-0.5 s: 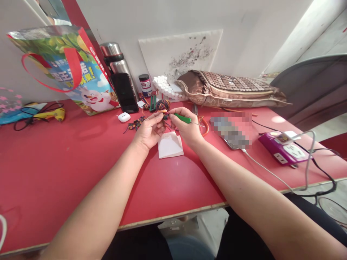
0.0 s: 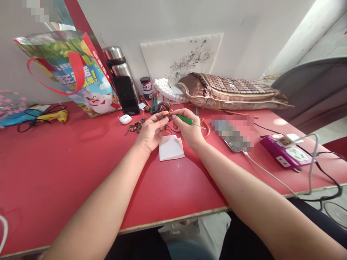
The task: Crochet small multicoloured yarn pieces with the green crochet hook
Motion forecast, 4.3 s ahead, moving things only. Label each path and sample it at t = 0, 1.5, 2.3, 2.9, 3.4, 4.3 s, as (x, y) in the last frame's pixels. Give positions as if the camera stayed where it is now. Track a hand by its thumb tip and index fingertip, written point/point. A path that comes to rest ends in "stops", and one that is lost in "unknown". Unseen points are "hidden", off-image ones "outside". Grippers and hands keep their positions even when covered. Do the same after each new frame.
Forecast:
green crochet hook: (185, 120) (193, 115) (185, 119) (181, 121) (192, 116) (187, 119)
small multicoloured crochet piece: (167, 114) (174, 113) (166, 119) (163, 121) (171, 114) (170, 118)
left hand: (170, 119)/(167, 113) (151, 123)/(154, 119) (169, 127)/(170, 127) (174, 126)/(168, 123) (166, 124)/(166, 121) (169, 125)/(167, 122)
right hand: (170, 116)/(172, 115) (178, 112)/(179, 110) (170, 117)/(170, 116) (168, 119)/(166, 118) (173, 114)/(176, 113) (170, 118)/(174, 117)

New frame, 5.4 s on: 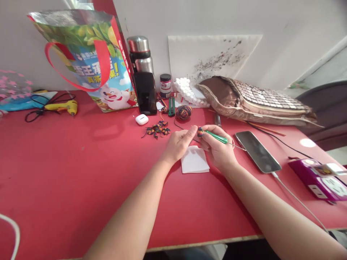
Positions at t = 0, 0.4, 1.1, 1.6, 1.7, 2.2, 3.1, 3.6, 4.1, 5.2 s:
green crochet hook: (217, 137) (216, 138) (208, 138) (209, 140) (210, 137) (213, 137) (219, 138) (208, 133) (214, 136) (219, 134)
small multicoloured crochet piece: (200, 132) (199, 134) (190, 129) (189, 129) (189, 128) (193, 131) (194, 133) (189, 129) (193, 131) (196, 131)
left hand: (199, 122)/(193, 146) (198, 124)/(189, 145) (199, 131)/(196, 124) (197, 133)/(189, 121) (199, 135)/(191, 121) (205, 138)/(198, 124) (196, 132)/(197, 128) (195, 131)/(192, 124) (191, 131)/(194, 126) (195, 130)/(198, 125)
right hand: (199, 132)/(202, 130) (197, 133)/(201, 132) (197, 131)/(196, 130) (197, 131)/(195, 130) (199, 130)/(196, 130) (198, 131)/(197, 127) (199, 128)/(198, 129) (194, 129)/(191, 127) (197, 131)/(198, 131) (208, 125)/(203, 126)

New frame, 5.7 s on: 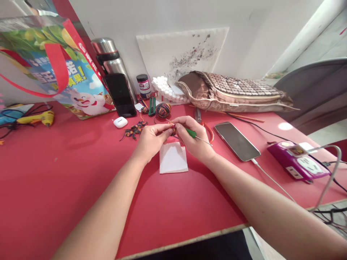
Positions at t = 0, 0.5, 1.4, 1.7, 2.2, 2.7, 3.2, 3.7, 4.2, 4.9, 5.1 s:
green crochet hook: (189, 131) (189, 131) (192, 128) (191, 129) (193, 128) (193, 127) (191, 128) (193, 127) stops
left hand: (181, 130)/(177, 126) (186, 130)/(179, 136) (170, 121)/(169, 123) (180, 130)/(174, 132) (177, 125)/(180, 132) (180, 123)/(178, 128) (179, 126)/(177, 119) (176, 126)/(174, 120) (178, 126)/(173, 118) (176, 127)/(174, 120) (174, 127)/(173, 120)
right hand: (175, 125)/(172, 125) (176, 125)/(173, 123) (176, 123)/(174, 122) (175, 123)/(174, 123) (175, 124)/(174, 122) (179, 122)/(177, 120) (176, 121)/(177, 120) (176, 122)/(177, 120) (179, 122)/(175, 120) (179, 124)/(179, 121) (179, 124)/(180, 121)

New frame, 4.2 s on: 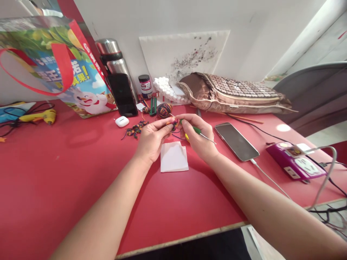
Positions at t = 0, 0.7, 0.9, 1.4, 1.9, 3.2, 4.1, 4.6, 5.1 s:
right hand: (181, 121)/(176, 120) (180, 124)/(180, 121) (180, 123)/(181, 121) (181, 121)/(178, 121) (182, 120)/(179, 118) (185, 115)/(181, 117) (179, 123)/(179, 120) stops

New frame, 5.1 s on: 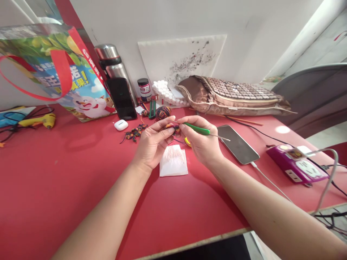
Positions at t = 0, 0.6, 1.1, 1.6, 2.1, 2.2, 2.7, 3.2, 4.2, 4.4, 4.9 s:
right hand: (178, 125)/(180, 123) (178, 126)/(179, 124) (177, 126)/(178, 124) (179, 126)/(176, 127) (185, 116)/(182, 125) (186, 115)/(184, 128) (191, 111)/(189, 126) (191, 112)/(188, 126) (191, 111)/(189, 126) (190, 112)/(188, 127) (183, 115)/(184, 131)

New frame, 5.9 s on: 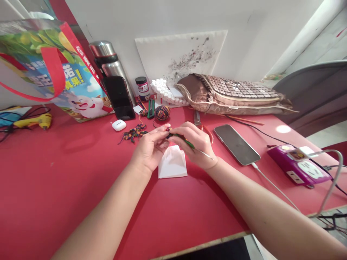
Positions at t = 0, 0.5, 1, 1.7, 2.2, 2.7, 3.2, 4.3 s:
green crochet hook: (183, 140) (183, 152) (194, 139) (200, 129) (195, 128) (195, 127) (193, 128) (192, 129)
left hand: (171, 131)/(170, 125) (170, 130)/(168, 117) (168, 133)/(174, 121) (177, 138)/(181, 124) (177, 131)/(172, 116) (179, 135)/(173, 118) (175, 127)/(169, 116) (174, 133)/(167, 115)
right hand: (171, 138)/(167, 136) (167, 140)/(164, 134) (177, 129)/(181, 142) (188, 112)/(185, 131) (190, 108)/(181, 124) (191, 106)/(180, 123) (189, 107)/(178, 123) (181, 121)/(177, 125)

